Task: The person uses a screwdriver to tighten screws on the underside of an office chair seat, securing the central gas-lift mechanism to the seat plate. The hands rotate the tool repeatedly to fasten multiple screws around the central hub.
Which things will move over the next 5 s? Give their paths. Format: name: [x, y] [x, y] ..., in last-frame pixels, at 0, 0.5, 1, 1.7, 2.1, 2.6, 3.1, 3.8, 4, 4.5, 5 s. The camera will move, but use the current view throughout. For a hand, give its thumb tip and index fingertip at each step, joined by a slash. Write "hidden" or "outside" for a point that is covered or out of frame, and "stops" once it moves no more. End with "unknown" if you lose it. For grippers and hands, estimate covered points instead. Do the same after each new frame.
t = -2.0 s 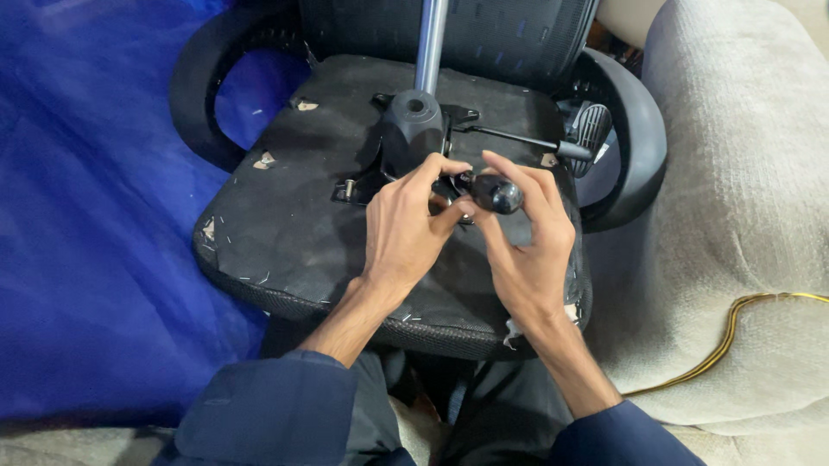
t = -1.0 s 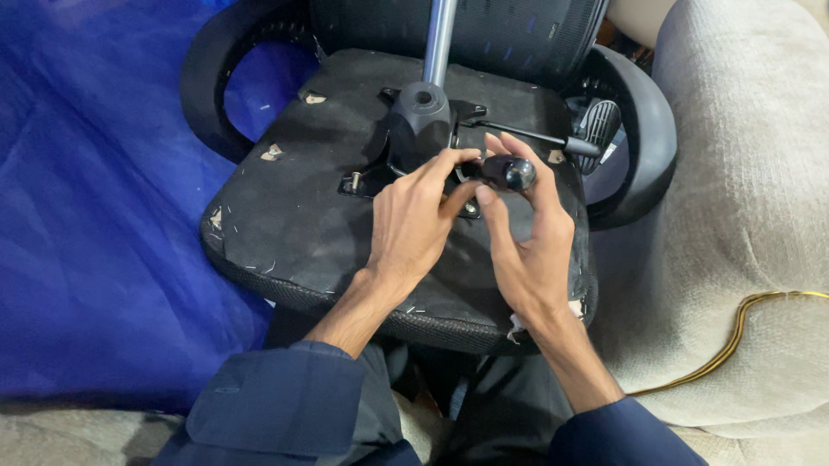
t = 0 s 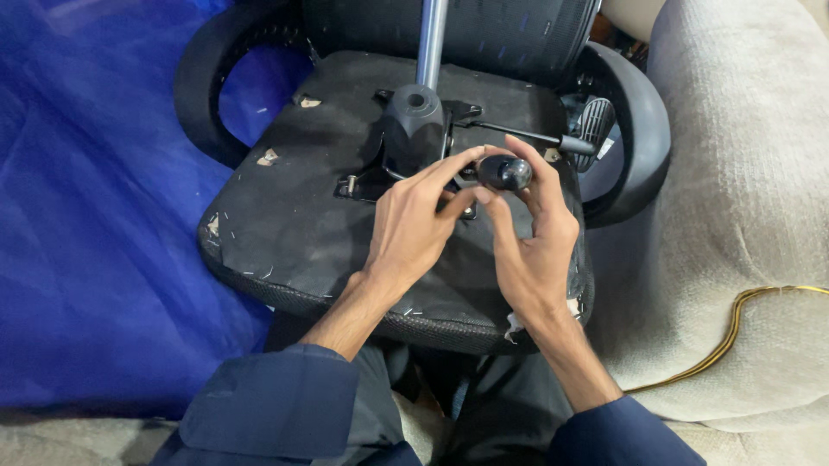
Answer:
black-handled screwdriver: [496, 172] [493, 180] [489, 185] [491, 173] [487, 188] [491, 190] [484, 190] [497, 181] [497, 172] stops
left hand: [483, 194]/[479, 144] [475, 199]/[472, 150] [475, 200]/[462, 164] [478, 193]/[474, 146] [475, 198]/[458, 169] [475, 199]/[466, 167] [469, 203]/[464, 167] [477, 199]/[479, 153] [476, 188]/[477, 151] [473, 192]/[473, 156] [474, 188]/[476, 147]
right hand: [480, 191]/[510, 139] [477, 196]/[502, 148] [472, 200]/[497, 147] [481, 194]/[506, 144] [469, 203]/[491, 154] [469, 206]/[490, 148] [463, 209]/[484, 154] [482, 197]/[514, 137] [483, 193]/[504, 143] [475, 199]/[494, 145] [475, 199]/[502, 140]

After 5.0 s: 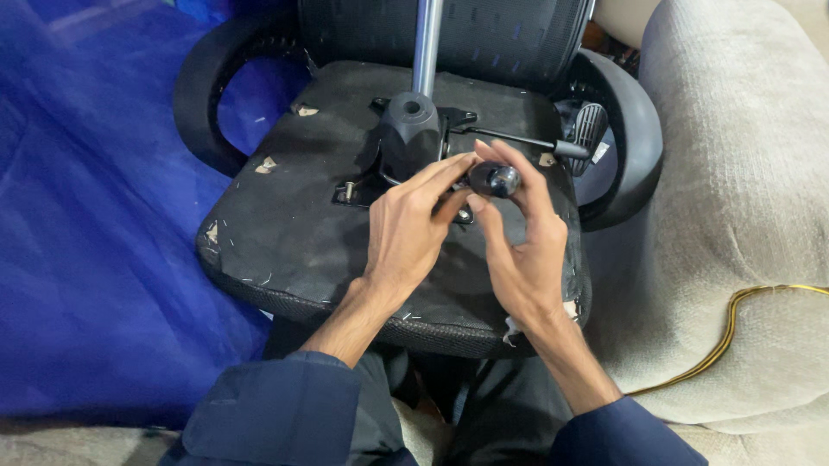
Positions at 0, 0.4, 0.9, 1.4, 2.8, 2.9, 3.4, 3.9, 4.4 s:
left hand: [470, 191]/[472, 151] [470, 201]/[471, 158] [465, 201]/[460, 164] [464, 206]/[463, 171] [471, 193]/[475, 157] [459, 209]/[464, 168] [464, 196]/[464, 159] [470, 190]/[472, 154] [472, 193]/[479, 148]
right hand: [471, 202]/[497, 144] [475, 199]/[507, 143] [469, 204]/[496, 147] [464, 209]/[488, 151] [470, 202]/[493, 150] [461, 209]/[484, 156] [467, 204]/[492, 147] [479, 197]/[511, 148] [475, 196]/[501, 149]

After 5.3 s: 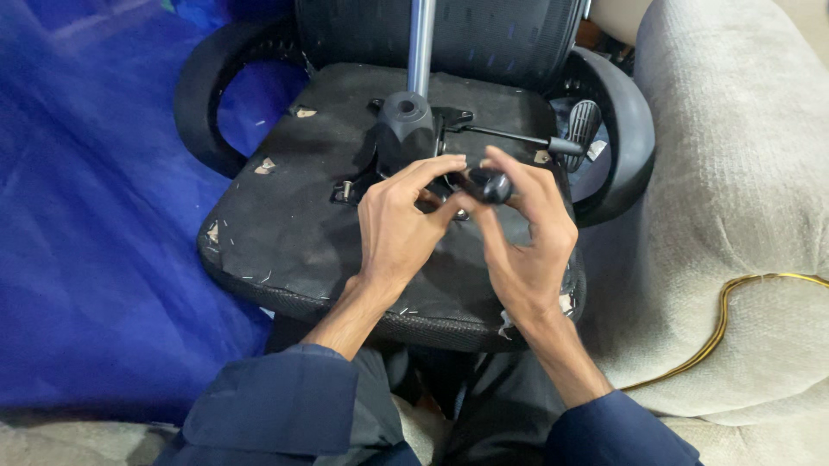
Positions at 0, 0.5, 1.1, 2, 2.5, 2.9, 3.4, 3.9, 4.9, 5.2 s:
left hand: [464, 196]/[465, 154] [462, 199]/[460, 162] [463, 200]/[457, 162] [464, 195]/[459, 162] [474, 200]/[472, 156] [347, 183]/[345, 166] [345, 186]/[346, 165] [355, 192]/[349, 180] [343, 187]/[342, 175] [346, 188]/[345, 175]
right hand: [468, 200]/[493, 148] [457, 205]/[486, 149] [456, 206]/[478, 155] [462, 201]/[482, 146] [473, 192]/[497, 139] [478, 192]/[511, 132] [477, 188]/[510, 136] [473, 199]/[490, 149] [471, 190]/[489, 157] [473, 188]/[492, 156]

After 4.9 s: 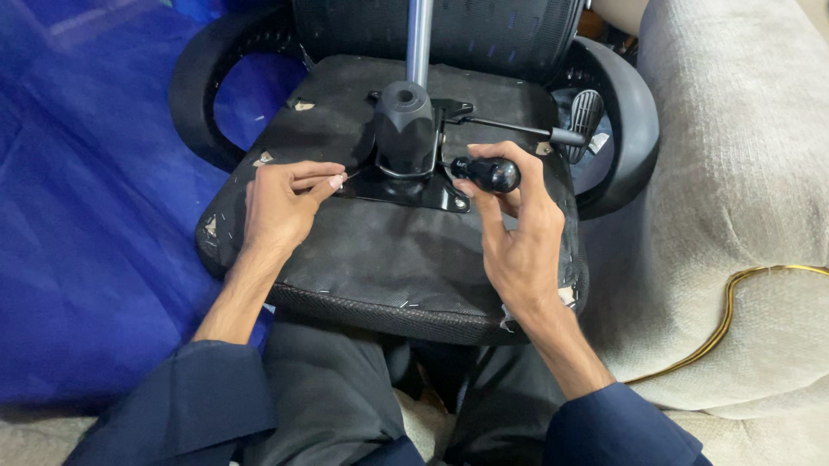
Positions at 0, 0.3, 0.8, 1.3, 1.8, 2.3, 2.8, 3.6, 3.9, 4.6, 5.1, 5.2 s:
black-handled screwdriver: [481, 172] [482, 169] [484, 173] [472, 177] [475, 183] [470, 175] [476, 164] [492, 181] [537, 170] [556, 173] [584, 179] [598, 178]
left hand: [341, 181]/[340, 168] [344, 182]/[344, 169] [344, 187]/[341, 173] [347, 179]/[342, 161] [346, 174]/[337, 169] [345, 181]/[339, 164] [345, 173]/[333, 158] [457, 188]/[471, 156] [508, 209]/[512, 190] [561, 240]/[565, 240] [573, 251]/[589, 236] [580, 260]/[600, 233]
right hand: [469, 183]/[487, 149] [470, 181]/[490, 148] [469, 183]/[490, 151] [460, 196]/[484, 163] [450, 200]/[477, 145] [458, 197]/[475, 148] [471, 187]/[496, 134] [474, 198]/[502, 156] [534, 177]/[557, 132] [546, 178]/[583, 121] [580, 176]/[582, 146] [594, 172]/[590, 146]

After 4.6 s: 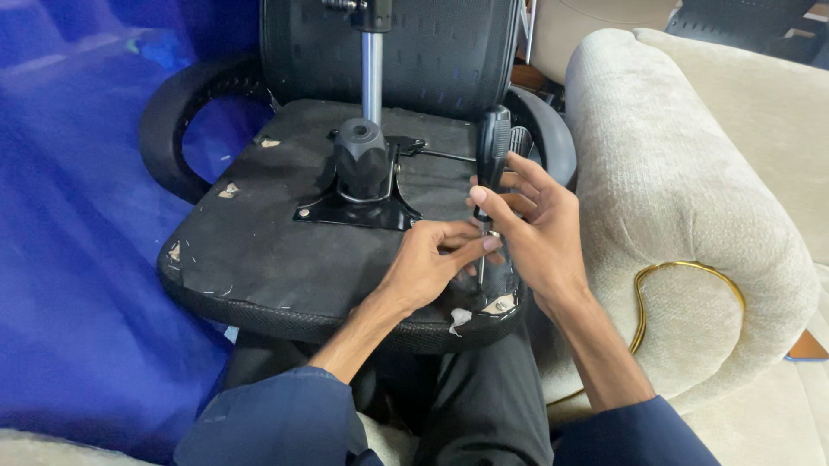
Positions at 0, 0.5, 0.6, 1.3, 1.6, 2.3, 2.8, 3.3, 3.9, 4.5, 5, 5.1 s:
black-handled screwdriver: [488, 189] [510, 194] [520, 193] [511, 201] [491, 203] [414, 145] [430, 130] [415, 136] [395, 154] [429, 188] stops
left hand: [495, 244]/[500, 246] [506, 253]/[520, 242] [511, 260]/[528, 240] [513, 268]/[521, 258] [509, 268]/[513, 263] [414, 208]/[409, 198] [369, 203]/[340, 185] [357, 222]/[327, 176] [349, 224]/[327, 179] stops
right hand: [478, 191]/[507, 149] [503, 190]/[506, 168] [512, 185]/[510, 167] [505, 197]/[499, 186] [484, 196]/[472, 196] [409, 137]/[403, 129] [424, 126]/[428, 108] [410, 130]/[414, 116] [387, 153]/[405, 135] [434, 159]/[417, 172] stops

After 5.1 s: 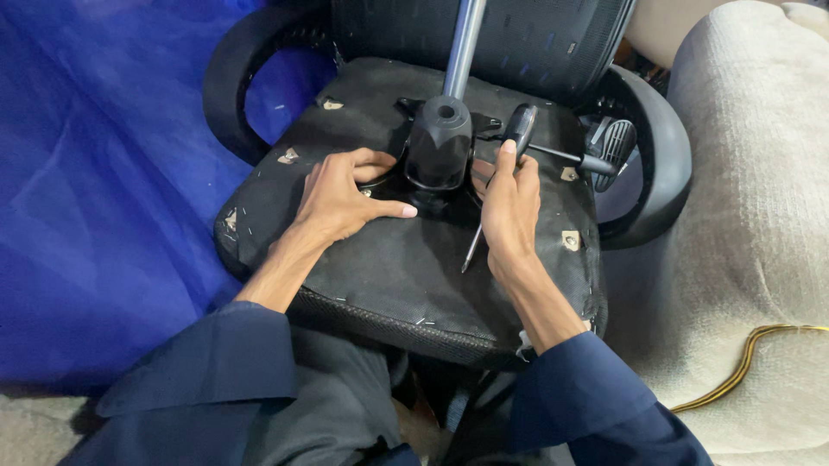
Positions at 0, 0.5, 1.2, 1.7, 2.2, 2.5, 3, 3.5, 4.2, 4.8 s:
black-handled screwdriver: [501, 177] [504, 180] [503, 181] [502, 182] [499, 180] [497, 181] [510, 137] [407, 118] [404, 116] [393, 113]
left hand: [409, 217]/[386, 160] [410, 216]/[387, 158] [392, 197]/[378, 161] [370, 191]/[359, 183] [373, 184]/[356, 182] [372, 188]/[349, 183] [367, 187]/[357, 176] [365, 192]/[360, 167] [375, 190]/[368, 172] [375, 160]/[383, 147]
right hand: [513, 143]/[495, 158] [514, 147]/[499, 158] [514, 149]/[496, 153] [511, 149]/[495, 154] [506, 154]/[495, 159] [504, 151]/[496, 161] [504, 125]/[504, 112] [402, 115]/[424, 87] [398, 117]/[420, 86] [391, 114]/[403, 78]

